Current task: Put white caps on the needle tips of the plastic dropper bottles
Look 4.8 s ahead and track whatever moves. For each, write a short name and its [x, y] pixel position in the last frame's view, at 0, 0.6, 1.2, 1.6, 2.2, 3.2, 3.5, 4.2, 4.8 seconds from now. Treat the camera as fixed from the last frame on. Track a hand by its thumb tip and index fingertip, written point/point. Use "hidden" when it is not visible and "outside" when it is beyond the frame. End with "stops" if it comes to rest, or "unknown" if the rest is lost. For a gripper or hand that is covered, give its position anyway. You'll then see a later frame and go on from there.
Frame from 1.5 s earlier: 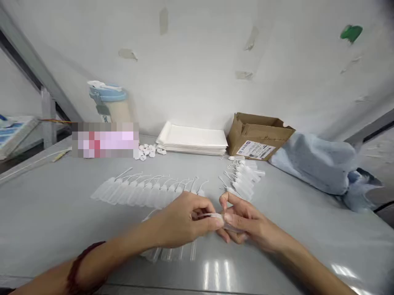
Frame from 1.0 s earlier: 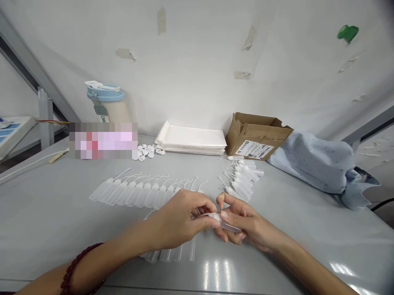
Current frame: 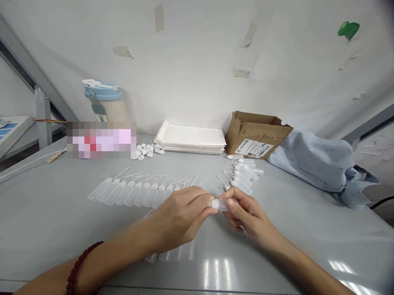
translucent dropper bottle: [226, 206] [223, 207] [225, 207] [243, 179] [250, 173] [247, 172] stops
translucent dropper bottle: [188, 250] [188, 250] [188, 250] [188, 250] [188, 250] [188, 250] [190, 245] [221, 212] [230, 214]
white needle-tip cap: [214, 204] [212, 208] [214, 207] [233, 174] [240, 167] hidden hidden hidden hidden
white needle-tip cap: hidden hidden hidden hidden hidden [174, 163] [179, 166] [203, 192] [210, 199]
left hand: [211, 208]/[214, 210] [211, 213]/[202, 219] [212, 211]/[205, 214] [178, 169]/[181, 166] [146, 158]/[148, 158] [178, 165]/[176, 161] [185, 167]/[181, 163] [207, 192]/[208, 185] [215, 199]/[215, 196]
right hand: [227, 199]/[224, 208] [224, 200]/[220, 208] [222, 193]/[227, 206] [243, 175]/[243, 182] [245, 172]/[249, 172] [193, 275]/[193, 227] [187, 271]/[189, 231] [222, 230]/[220, 204] [224, 205]/[224, 211]

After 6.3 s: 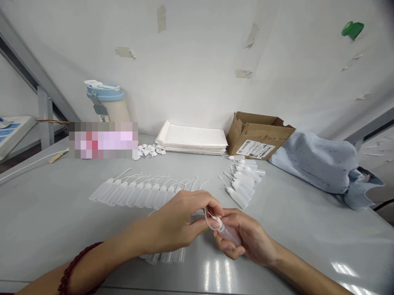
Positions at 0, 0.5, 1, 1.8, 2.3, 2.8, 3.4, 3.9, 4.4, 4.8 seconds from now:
translucent dropper bottle: [230, 234] [229, 232] [231, 233] [231, 233] [229, 231] [227, 232] [228, 227] [228, 229] [224, 206] [226, 205]
white needle-tip cap: [218, 221] [218, 220] [218, 220] [218, 219] [216, 217] [214, 220] [217, 216] [214, 220] [212, 203] [212, 202]
left hand: [218, 223]/[222, 223] [215, 220]/[221, 226] [217, 222]/[217, 224] [219, 223]/[236, 216] [219, 223]/[214, 223] [216, 224]/[211, 227] [218, 218]/[211, 226] [215, 224]/[212, 230] [212, 201]/[209, 212] [212, 203]/[209, 211]
right hand: [220, 220]/[218, 229] [222, 222]/[216, 227] [224, 222]/[219, 229] [219, 215]/[219, 232] [217, 212]/[217, 232] [219, 208]/[213, 235] [224, 207]/[227, 236] [223, 204]/[216, 232] [222, 203]/[215, 213] [221, 202]/[216, 214]

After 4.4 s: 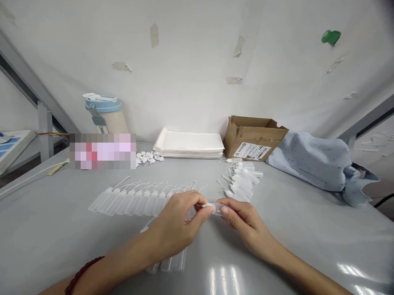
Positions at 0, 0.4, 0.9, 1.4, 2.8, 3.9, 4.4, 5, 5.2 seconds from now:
translucent dropper bottle: [222, 210] [223, 209] [226, 201] [224, 209] [253, 174] [249, 176] stops
translucent dropper bottle: [179, 260] [179, 260] [179, 260] [179, 260] [179, 260] [179, 260] [182, 252] [196, 232] [209, 211]
white needle-tip cap: [210, 207] [210, 207] [211, 199] [211, 208] [241, 169] hidden hidden hidden hidden
white needle-tip cap: hidden hidden hidden hidden hidden [154, 164] [179, 174] [195, 187] [201, 196]
left hand: [210, 206]/[208, 217] [210, 207]/[208, 216] [215, 210]/[214, 222] [216, 207]/[209, 228] [156, 162]/[160, 161] [159, 167]/[155, 165] [185, 175]/[180, 174] [199, 188]/[195, 186] [204, 190]/[202, 190]
right hand: [220, 207]/[214, 217] [219, 206]/[215, 219] [226, 207]/[218, 194] [226, 213]/[217, 202] [247, 176]/[244, 172] [225, 212]/[217, 206] [176, 290]/[187, 236] [198, 246]/[203, 210] [210, 227]/[216, 191]

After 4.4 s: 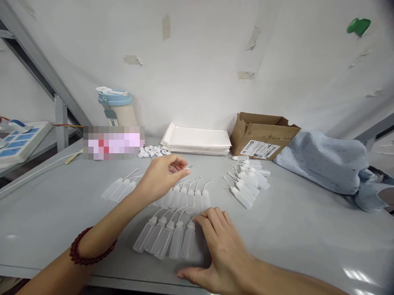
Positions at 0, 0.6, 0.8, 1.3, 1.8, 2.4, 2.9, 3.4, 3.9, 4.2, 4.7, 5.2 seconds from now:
translucent dropper bottle: [188, 242] [206, 224] [219, 206] [221, 202] [220, 207] [224, 211] [227, 219] [225, 218] [222, 221] [225, 221] stops
white needle-tip cap: [186, 169] [202, 181] [208, 191] [211, 189] [213, 189] [215, 194] [215, 205] [213, 204] [214, 210] stops
left hand: [192, 170]/[187, 169] [206, 183]/[203, 181] [211, 185]/[208, 185] [211, 185]/[210, 183] [214, 188]/[211, 187] [216, 193]/[221, 193] [218, 208]/[227, 201] [217, 206]/[222, 198] [218, 210]/[211, 209] [216, 218]/[223, 189] [216, 211]/[223, 183] [219, 216]/[220, 191]
right hand: [181, 277]/[192, 228] [204, 238]/[209, 205] [216, 221]/[223, 187] [222, 203]/[214, 192] [221, 203]/[211, 202] [225, 201]/[215, 206] [223, 206]/[213, 211] [221, 205]/[217, 217] [217, 213]/[211, 225] [219, 207]/[219, 222] stops

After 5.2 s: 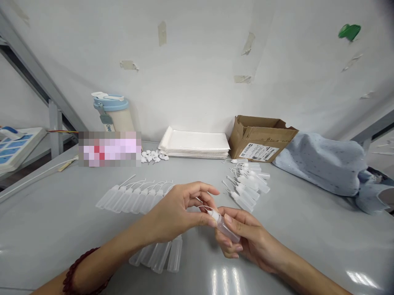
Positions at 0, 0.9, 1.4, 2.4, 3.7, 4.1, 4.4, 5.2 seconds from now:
translucent dropper bottle: [228, 230] [227, 228] [227, 228] [229, 215] [239, 223] [242, 211] [239, 222] [233, 221]
white needle-tip cap: [214, 216] [214, 217] [213, 218] [213, 212] [221, 222] [225, 208] [221, 218] [221, 219]
left hand: [219, 224]/[220, 196] [214, 222]/[221, 219] [213, 220]/[222, 218] [213, 217]/[216, 214] [219, 209]/[213, 181] [216, 201]/[206, 218] [222, 216]/[219, 233] [217, 225]/[213, 233]
right hand: [221, 213]/[218, 228] [221, 213]/[214, 223] [222, 213]/[215, 223] [222, 216]/[223, 208] [229, 217]/[227, 225] [233, 206]/[232, 213] [230, 215]/[228, 221] [223, 204]/[229, 222]

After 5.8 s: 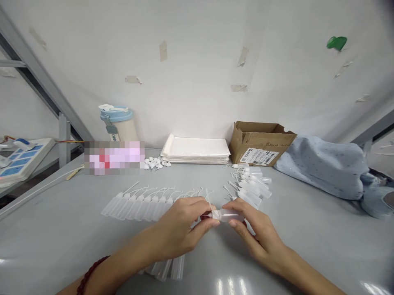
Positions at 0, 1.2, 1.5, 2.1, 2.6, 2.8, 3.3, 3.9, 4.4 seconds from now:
translucent dropper bottle: [230, 216] [227, 221] [229, 214] [285, 169] [256, 175] [253, 177] [266, 183] [255, 181] [255, 181]
translucent dropper bottle: [177, 267] [177, 267] [177, 267] [177, 267] [177, 267] [177, 267] [177, 267] [177, 267] [190, 245]
white needle-tip cap: [215, 215] [216, 215] [219, 206] [280, 160] [246, 171] [243, 175] hidden hidden hidden
left hand: [216, 221]/[213, 225] [215, 217]/[212, 228] [207, 203]/[210, 204] [156, 175]/[165, 168] [156, 179]/[166, 170] [157, 178]/[167, 170] [167, 174]/[167, 173] [176, 176]/[177, 178] [179, 173]/[177, 174]
right hand: [233, 219]/[224, 211] [224, 213]/[222, 236] [228, 206]/[222, 223] [280, 173]/[279, 163] [260, 172]/[253, 168] [257, 176]/[251, 175] [256, 178]/[252, 177] outside/[184, 239] [185, 266]/[187, 225]

